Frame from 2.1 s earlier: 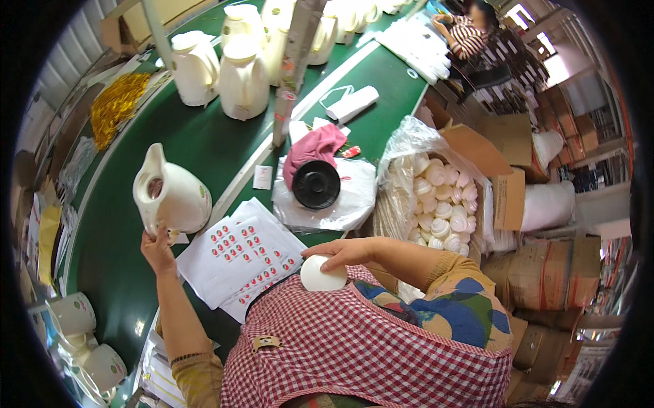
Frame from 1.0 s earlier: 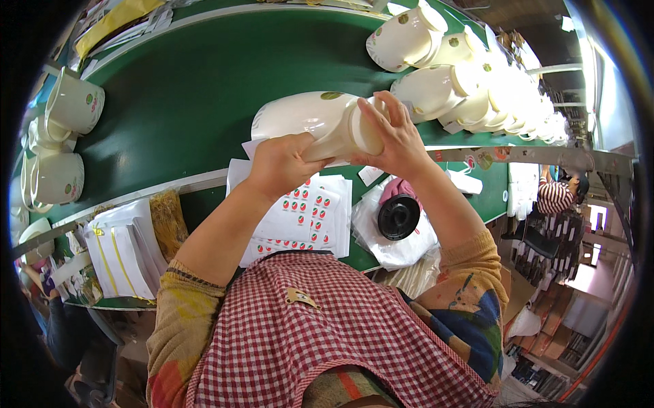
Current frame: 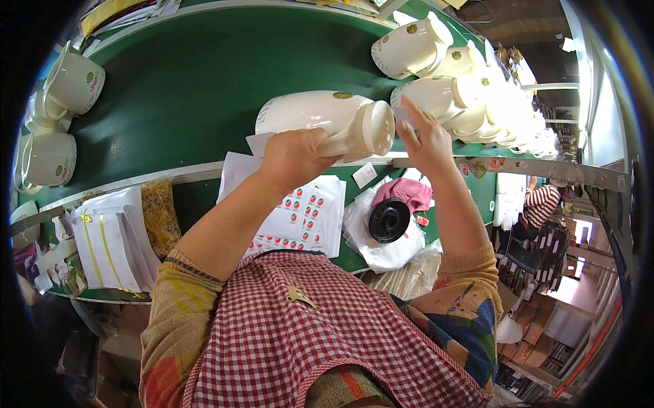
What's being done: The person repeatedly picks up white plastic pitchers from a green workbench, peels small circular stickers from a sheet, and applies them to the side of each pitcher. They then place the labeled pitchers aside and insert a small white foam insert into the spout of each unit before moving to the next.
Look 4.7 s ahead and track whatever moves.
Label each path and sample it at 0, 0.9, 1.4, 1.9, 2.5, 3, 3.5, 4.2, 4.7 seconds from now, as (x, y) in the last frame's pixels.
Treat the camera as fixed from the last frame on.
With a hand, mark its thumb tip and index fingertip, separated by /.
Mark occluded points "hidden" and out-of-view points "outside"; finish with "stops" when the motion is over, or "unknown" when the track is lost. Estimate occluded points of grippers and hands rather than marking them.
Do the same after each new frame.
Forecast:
white plastic pitcher: (312, 122) (316, 120) (315, 118) (307, 121) (280, 91) (281, 99) stops
white round lid: (377, 129) (375, 125) (366, 120) (359, 112) (283, 68) (284, 70) (284, 70) (284, 70) hidden
sheet of red stickers: (276, 207) (276, 207) (276, 207) (276, 207) (276, 207) (264, 196) (264, 199) (257, 193) (257, 190)
left hand: (338, 156)/(321, 148) (340, 156)/(325, 144) (340, 160)/(325, 147) (342, 153)/(317, 151) (270, 114)/(264, 115) (240, 207)/(220, 192) (238, 209)/(234, 188) (249, 207)/(255, 200) (249, 212)/(256, 203)
right hand: (390, 124)/(401, 98) (365, 145)/(375, 99) (356, 120)/(363, 88) (342, 110)/(353, 77) (290, 237)/(289, 201) (285, 241)/(284, 203) (292, 214)/(313, 185) (293, 205)/(307, 184) (277, 213)/(281, 205)

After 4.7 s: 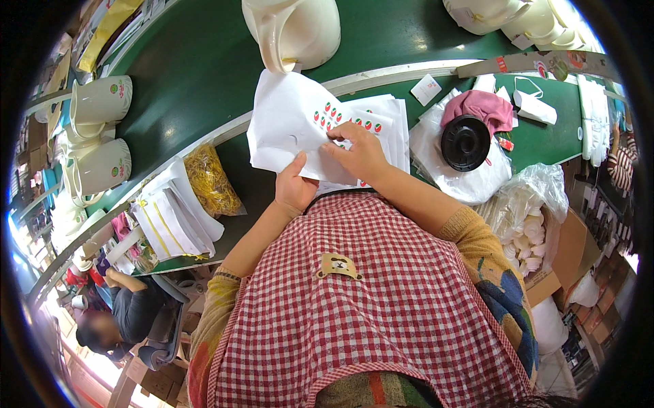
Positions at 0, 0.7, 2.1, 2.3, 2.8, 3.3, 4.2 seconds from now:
white plastic pitcher: (294, 29) (294, 29) (327, 14) (331, 12) (322, 12) (324, 11) (328, 12)
sheet of red stickers: (298, 128) (293, 128) (318, 139) stops
small red and green sticker: hidden (331, 140) (364, 45) (363, 43) (360, 39) (357, 34) (345, 20)
left hand: (299, 152)/(308, 141) (303, 157)/(309, 145) outside outside outside outside outside
right hand: (326, 147)/(330, 138) (333, 142)/(330, 139) (372, 55)/(368, 47) (319, 83)/(307, 69) (348, 37)/(349, 31) (362, 44)/(360, 37) (367, 36)/(355, 25)

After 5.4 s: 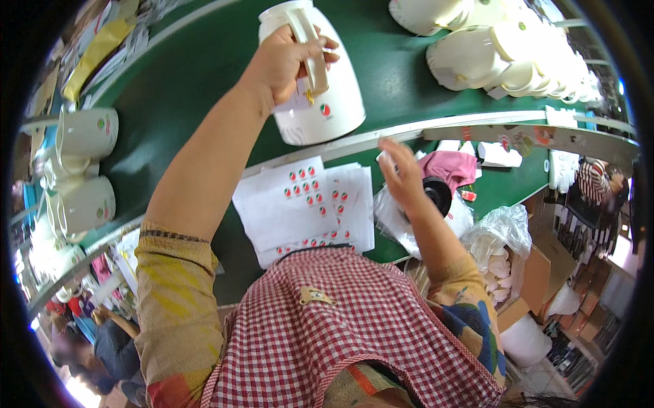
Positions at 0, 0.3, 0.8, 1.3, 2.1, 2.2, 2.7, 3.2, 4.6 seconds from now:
white plastic pitcher: (315, 76) outside (382, 1) (385, 13) stops
white round lid: (284, 11) outside outside outside stops
white plastic pitcher: (87, 133) (87, 133) (87, 133) (87, 133) (87, 133) (87, 133) (87, 133) (89, 133) (285, 173)
white round lid: hidden hidden hidden hidden (485, 280) (506, 275) (371, 181) (351, 248) (361, 176)
left hand: (325, 38)/(326, 32) (391, 23)/(380, 17) (391, 44)/(376, 29) (275, 169)/(279, 159) (292, 206)/(294, 194) (289, 201)/(290, 190) (205, 180)/(203, 169) (85, 151)/(68, 163) (295, 223)/(294, 197)
right hand: (378, 161)/(379, 145) (384, 201)/(381, 193) (369, 217)/(367, 209) (483, 266)/(485, 267) (489, 275)/(496, 281) (501, 273)/(510, 273) (373, 196)/(375, 168) (362, 260)/(357, 235) (368, 215)/(371, 146)

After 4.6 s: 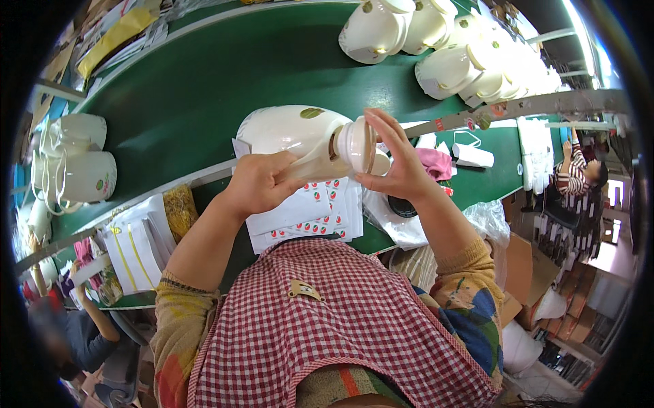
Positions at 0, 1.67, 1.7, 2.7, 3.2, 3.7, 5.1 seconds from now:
white plastic pitcher: (294, 141) (297, 133) (297, 134) (288, 131) (287, 104) (252, 92) (252, 92)
white round lid: (357, 145) (358, 131) (360, 131) (334, 130) (302, 71) (238, 64) (238, 64)
left hand: (299, 185)/(299, 164) (323, 170)/(313, 157) (324, 172)/(314, 159) (302, 166)/(295, 156) (273, 122)/(270, 122) (247, 124)/(227, 114) (262, 205)/(274, 191)
right hand: (362, 179)/(366, 116) (358, 151)/(361, 94) (359, 151)/(364, 97) (325, 148)/(313, 110) (344, 115)/(353, 84) (304, 223)/(300, 188) (294, 189)/(297, 183)

